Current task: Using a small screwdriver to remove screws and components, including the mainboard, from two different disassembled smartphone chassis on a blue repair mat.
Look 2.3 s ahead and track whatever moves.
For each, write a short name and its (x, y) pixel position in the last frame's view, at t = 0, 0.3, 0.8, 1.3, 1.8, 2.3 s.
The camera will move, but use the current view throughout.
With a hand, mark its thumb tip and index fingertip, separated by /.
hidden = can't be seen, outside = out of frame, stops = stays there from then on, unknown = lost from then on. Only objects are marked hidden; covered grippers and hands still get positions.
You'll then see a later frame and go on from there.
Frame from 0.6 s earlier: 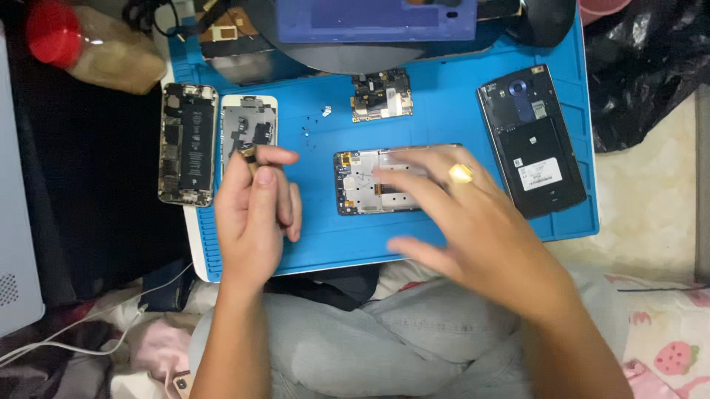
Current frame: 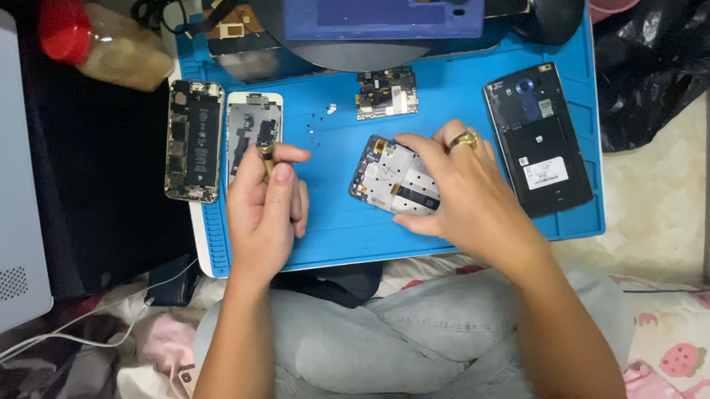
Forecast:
small gold screwdriver: (268, 165) (292, 182) (314, 190) (303, 184) (307, 185) (297, 186)
phone chassis with silver midframe and black ribbon cable: (413, 184) (441, 157) (402, 158) (402, 166) (399, 176) (415, 195)
left hand: (283, 165)/(304, 160) (328, 180)/(317, 188) (355, 194)/(333, 199) (344, 187)/(324, 191) (342, 186)/(319, 199) (335, 185)/(327, 191)
right hand: (399, 222)/(401, 138) (409, 176)/(447, 127) (406, 164)/(415, 126) (415, 178)/(419, 137) (412, 182)/(409, 134) (430, 183)/(428, 129)

